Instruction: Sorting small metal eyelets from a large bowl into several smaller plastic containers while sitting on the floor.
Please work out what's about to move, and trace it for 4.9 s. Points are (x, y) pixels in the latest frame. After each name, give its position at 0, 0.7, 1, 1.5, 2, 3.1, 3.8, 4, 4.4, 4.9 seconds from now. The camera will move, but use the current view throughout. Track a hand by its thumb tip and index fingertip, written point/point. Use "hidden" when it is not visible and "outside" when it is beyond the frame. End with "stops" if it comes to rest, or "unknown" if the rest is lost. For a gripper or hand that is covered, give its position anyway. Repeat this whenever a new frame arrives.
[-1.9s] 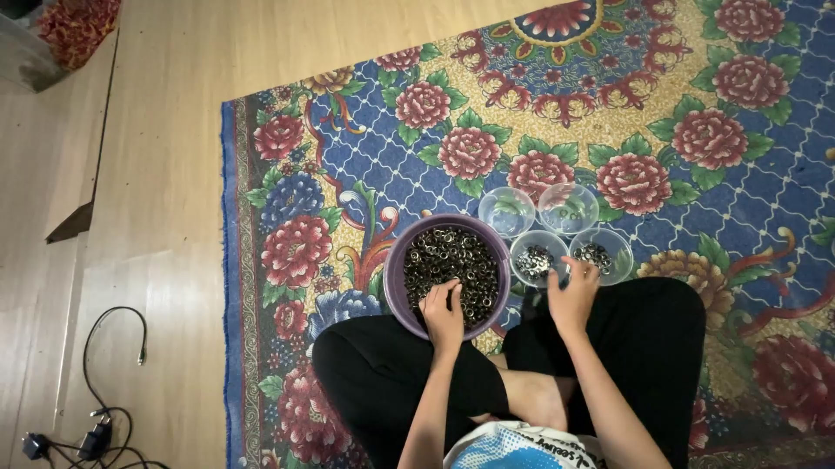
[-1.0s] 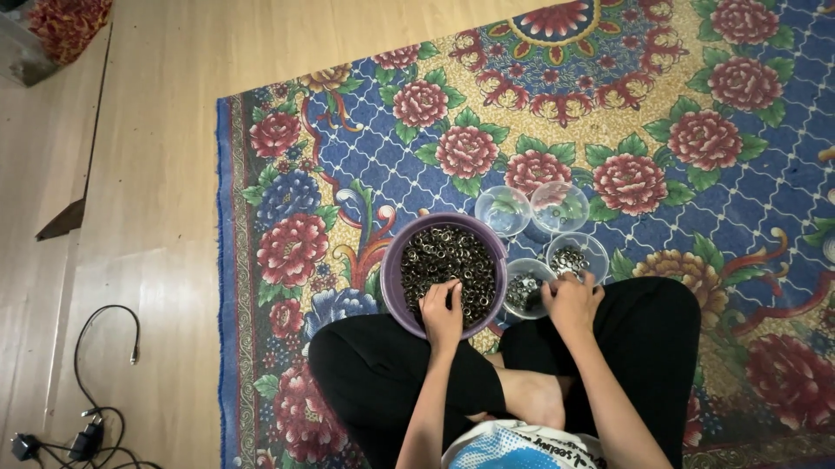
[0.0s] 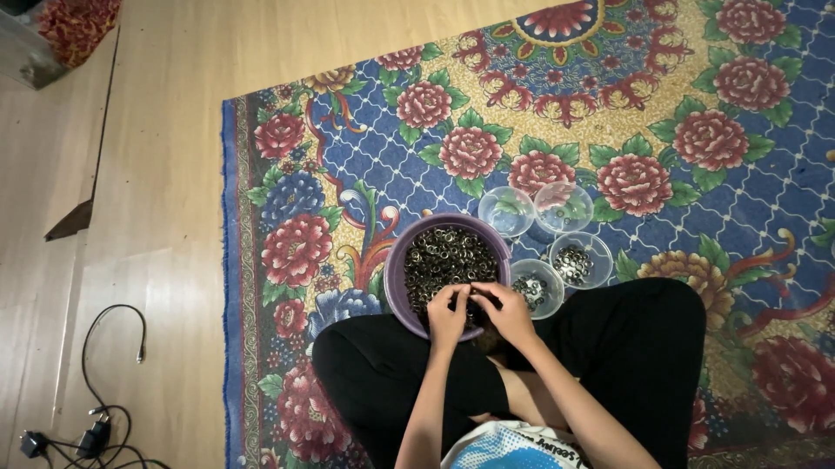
left hand: (468, 287)/(471, 291) (469, 290)/(466, 282) (471, 291)/(464, 283) (476, 296)/(472, 281) (463, 290)/(457, 285) (462, 292)/(453, 280) (466, 287)/(468, 280) (473, 292)/(474, 283) (461, 290)/(457, 285) (460, 287)/(458, 285)
right hand: (473, 296)/(470, 285) (558, 258)/(563, 269) (572, 253)/(572, 264) (490, 280)/(492, 277) (562, 268)/(575, 253) (534, 265)/(541, 266) (482, 297)/(482, 280) (479, 299)/(479, 296) (530, 266)/(536, 265) (547, 269)/(554, 259)

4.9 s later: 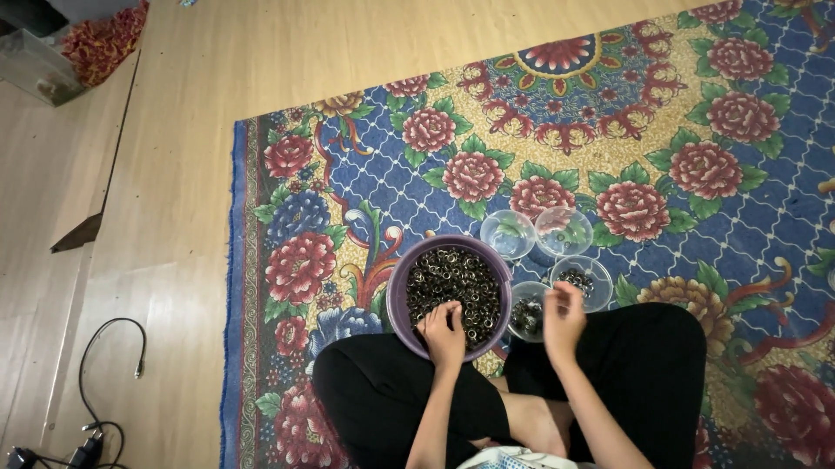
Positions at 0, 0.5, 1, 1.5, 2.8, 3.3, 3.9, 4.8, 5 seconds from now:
left hand: (462, 309)/(460, 308) (476, 321)/(469, 304) (467, 312)/(464, 306) (464, 314)/(464, 310) (478, 316)/(475, 319) (478, 314)/(475, 312) (479, 314)/(476, 316) (475, 316)/(479, 311) (466, 311)/(474, 309)
right hand: (547, 294)/(554, 284) (476, 328)/(478, 319) (488, 316)/(491, 314) (509, 305)/(517, 306) (480, 322)/(471, 308) (485, 317)/(485, 313) (529, 299)/(535, 302) (479, 327)/(478, 314) (478, 323)/(479, 322)

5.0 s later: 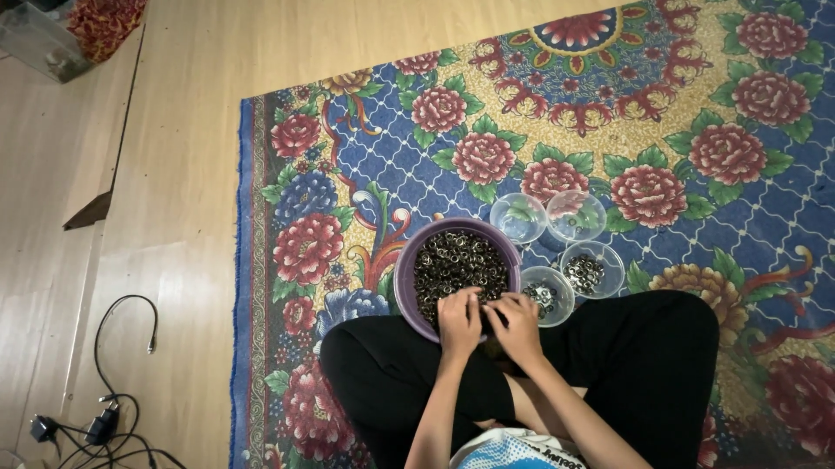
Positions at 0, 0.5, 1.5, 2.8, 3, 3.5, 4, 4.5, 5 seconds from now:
right hand: (486, 308)/(487, 306) (578, 274)/(580, 276) (488, 317)/(490, 309) (498, 297)/(500, 287) (551, 274)/(549, 280) (495, 304)/(496, 281) (544, 277)/(549, 269) (512, 294)/(509, 279) (491, 304)/(489, 299)

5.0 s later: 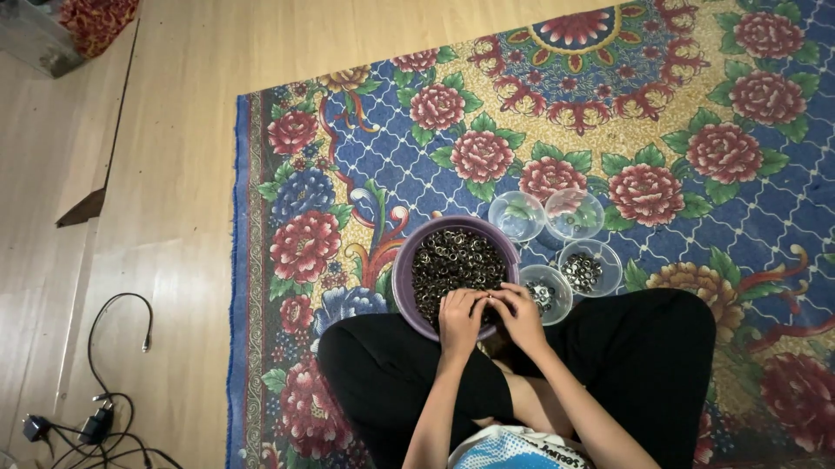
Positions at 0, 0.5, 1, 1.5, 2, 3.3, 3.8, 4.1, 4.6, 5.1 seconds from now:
left hand: (490, 299)/(487, 298) (486, 297)/(485, 294) (487, 298)/(486, 297) (473, 293)/(478, 288) (477, 295)/(477, 295) (491, 297)/(485, 298) stops
right hand: (491, 301)/(489, 296) (544, 271)/(547, 266) (521, 283)/(524, 264) (486, 308)/(484, 299) (501, 293)/(502, 286) (489, 304)/(485, 293) (498, 294)/(503, 289) (558, 272)/(556, 271) (509, 291)/(507, 279) (491, 308)/(492, 300)

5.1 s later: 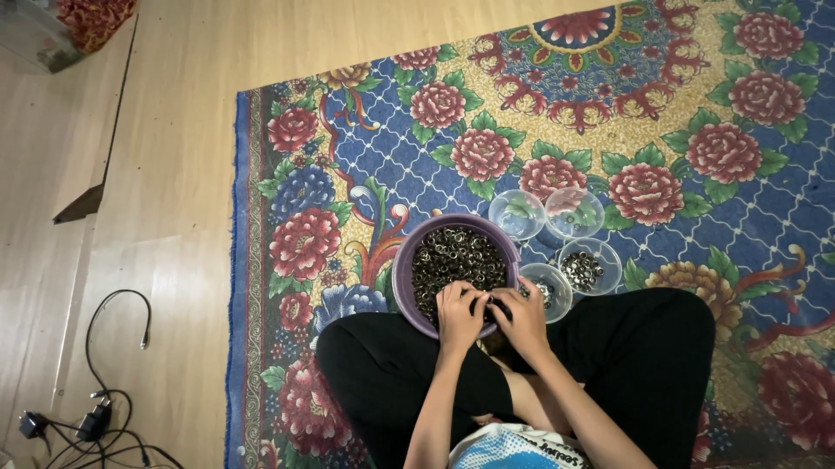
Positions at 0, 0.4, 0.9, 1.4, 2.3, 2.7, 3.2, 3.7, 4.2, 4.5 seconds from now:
left hand: (489, 294)/(485, 301) (482, 293)/(481, 294) (473, 292)/(472, 290) (487, 294)/(478, 291) (480, 295)/(480, 284) (480, 297)/(476, 274) (484, 299)/(477, 294) (478, 296)/(472, 294) (486, 294)/(481, 301) (482, 295)/(477, 294)
right hand: (490, 306)/(491, 298) (502, 294)/(505, 295) (583, 266)/(598, 267) (488, 299)/(488, 288) (570, 276)/(601, 263) (484, 299)/(485, 291) (533, 276)/(534, 274) (515, 285)/(518, 288) (487, 303)/(487, 293) (503, 288)/(507, 280)

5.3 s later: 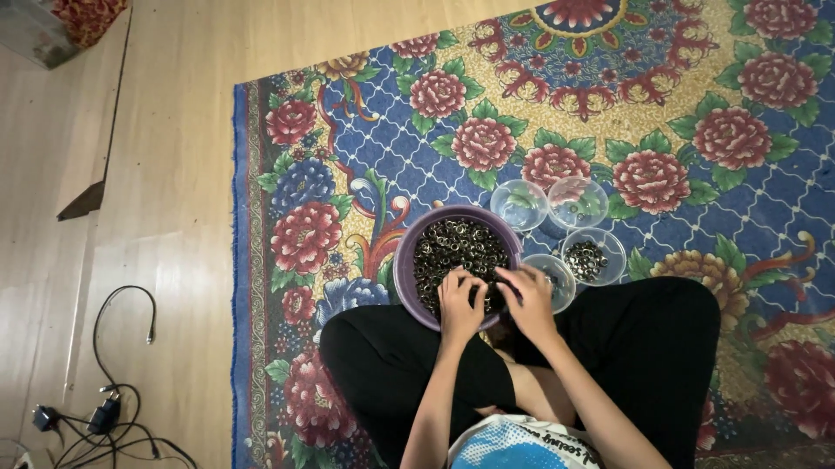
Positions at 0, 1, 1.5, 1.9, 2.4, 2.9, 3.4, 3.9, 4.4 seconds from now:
right hand: (498, 285)/(494, 271) (574, 266)/(601, 248) (489, 292)/(490, 285) (527, 262)/(529, 260) (491, 279)/(492, 269) (497, 289)/(496, 279) (548, 252)/(556, 253) (512, 270)/(517, 256) (503, 277)/(508, 277)

